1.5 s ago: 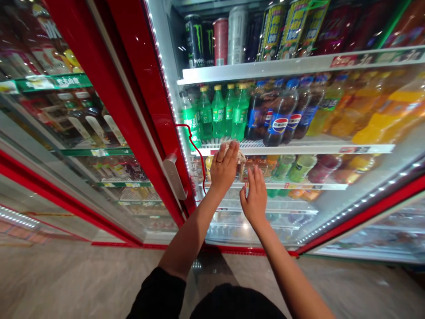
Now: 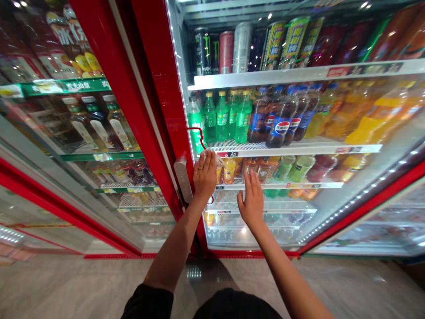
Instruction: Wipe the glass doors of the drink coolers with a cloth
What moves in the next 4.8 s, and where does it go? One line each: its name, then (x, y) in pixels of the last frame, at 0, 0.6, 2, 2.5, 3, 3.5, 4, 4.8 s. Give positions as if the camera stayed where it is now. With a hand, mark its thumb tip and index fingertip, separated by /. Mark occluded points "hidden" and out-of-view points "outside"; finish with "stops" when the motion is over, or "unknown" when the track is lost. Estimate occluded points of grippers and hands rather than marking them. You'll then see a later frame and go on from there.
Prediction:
small white cloth: (215, 162) (211, 160) (186, 159) (200, 170) (202, 169) (201, 171) (201, 171) (212, 164)
left hand: (213, 167)/(213, 151) (210, 165)/(204, 150) (181, 168)/(169, 155) (189, 167)/(182, 155) (194, 171)/(186, 158) (193, 171)/(185, 159) (193, 171)/(186, 159) (197, 174)/(193, 162)
right hand: (242, 191)/(246, 173) (234, 191)/(236, 174) (199, 164)/(184, 154) (205, 173)/(197, 160) (206, 173)/(199, 162) (205, 177)/(195, 170) (207, 175)/(197, 168) (213, 172)/(206, 161)

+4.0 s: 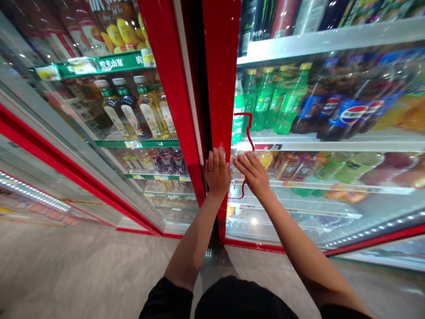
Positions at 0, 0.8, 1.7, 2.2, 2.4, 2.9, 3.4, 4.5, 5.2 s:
small white cloth: (237, 164) (250, 158) (265, 159) (272, 160) (261, 158) (270, 156) (281, 156) (297, 157) (307, 165)
left hand: (228, 163)/(220, 150) (232, 168)/(228, 153) (228, 168)/(228, 152) (228, 167)/(229, 150) (228, 167)/(230, 150) (229, 167)/(230, 152) (226, 167)/(227, 152) (273, 166)/(275, 146) (276, 177)/(280, 158)
right hand: (243, 170)/(234, 160) (250, 167)/(244, 154) (262, 167)/(258, 153) (267, 167)/(266, 154) (259, 166)/(259, 151) (266, 165)/(267, 148) (275, 164)/(276, 149) (289, 165)/(292, 151) (301, 174)/(301, 162)

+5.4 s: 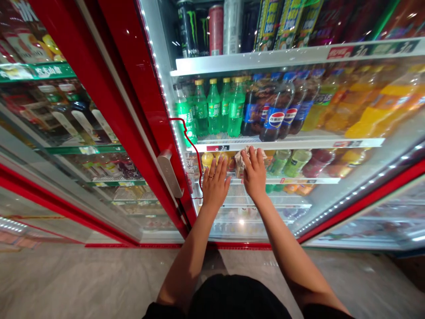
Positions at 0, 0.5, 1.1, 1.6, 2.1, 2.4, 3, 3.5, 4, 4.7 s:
small white cloth: (246, 159) (252, 155) (257, 154) (266, 154) (272, 154) (263, 158) (277, 157) (281, 157) (288, 156) (306, 156)
left hand: (228, 177)/(226, 159) (234, 175)/(230, 157) (238, 176)/(232, 159) (242, 180)/(239, 163) (244, 180)/(242, 163) (243, 183)/(241, 165) (257, 175)/(256, 158) (263, 173)/(263, 155) (268, 173)/(268, 156) (281, 173)/(283, 155)
right hand: (246, 166)/(243, 153) (254, 164)/(249, 151) (258, 163)/(255, 149) (265, 166)/(268, 148) (268, 166)/(273, 148) (262, 169)/(261, 153) (278, 167)/(276, 153) (282, 167)/(280, 154) (289, 166)/(289, 152) (308, 166)/(311, 152)

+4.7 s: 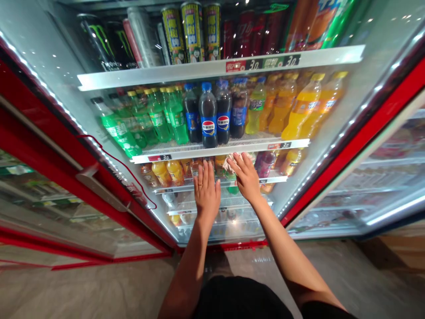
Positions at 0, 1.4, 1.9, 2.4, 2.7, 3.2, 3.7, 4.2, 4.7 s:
small white cloth: (232, 163) (244, 160) (254, 155) (258, 156) (268, 159) (272, 160) (281, 157) (295, 156) (301, 157)
left hand: (216, 180)/(210, 164) (241, 181)/(235, 164) (246, 178)/(240, 160) (247, 178)/(243, 160) (247, 179)/(242, 161) (250, 179)/(248, 160) (259, 181)/(260, 163) (267, 183)/(268, 165) (271, 183)/(273, 164)
right hand: (239, 171)/(231, 160) (251, 167)/(240, 156) (260, 164)/(256, 150) (263, 165)/(260, 149) (270, 170)/(269, 154) (273, 171)/(274, 154) (281, 168)/(283, 153) (291, 168)/(296, 150) (297, 168)/(302, 149)

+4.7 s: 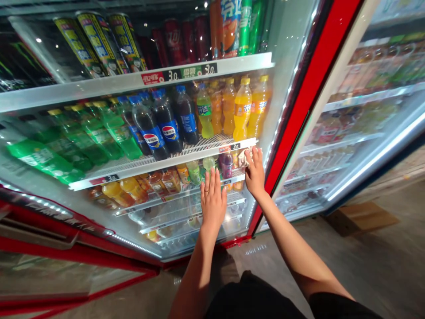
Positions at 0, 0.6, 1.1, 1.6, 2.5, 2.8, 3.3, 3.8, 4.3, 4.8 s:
small white cloth: (247, 158) (260, 151) (271, 146) (275, 144) (278, 150) (276, 148) (283, 150) (278, 155) (277, 155) (272, 159)
left hand: (222, 188)/(217, 171) (239, 182)/(236, 165) (252, 180)/(252, 164) (254, 181)/(254, 165) (261, 189)/(261, 175) (270, 185)/(272, 170) (281, 159)/(283, 149) (276, 164)/(282, 154) (281, 157)/(281, 153) (276, 166)/(284, 151)
right hand: (248, 168)/(244, 151) (259, 161)/(261, 144) (268, 156)/(272, 140) (275, 154)/(280, 138) (279, 158)/(281, 144) (278, 157)/(279, 141) (281, 158)/(303, 139) (295, 162)/(298, 146) stops

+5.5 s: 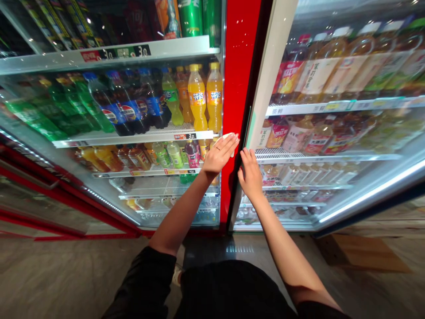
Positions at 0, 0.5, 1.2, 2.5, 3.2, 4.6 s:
small white cloth: (226, 144) (226, 146) (220, 153) (200, 159) (182, 152) (161, 158)
left hand: (226, 151)/(239, 142) (226, 153)/(240, 143) (218, 161)/(232, 150) (198, 164)/(210, 158) (182, 161)/(193, 151) (161, 165)/(170, 159)
right hand: (243, 169)/(242, 150) (237, 176)/(233, 158) (235, 175)/(231, 157) (213, 177)/(212, 158) (203, 177)/(201, 158) (180, 184)/(177, 164)

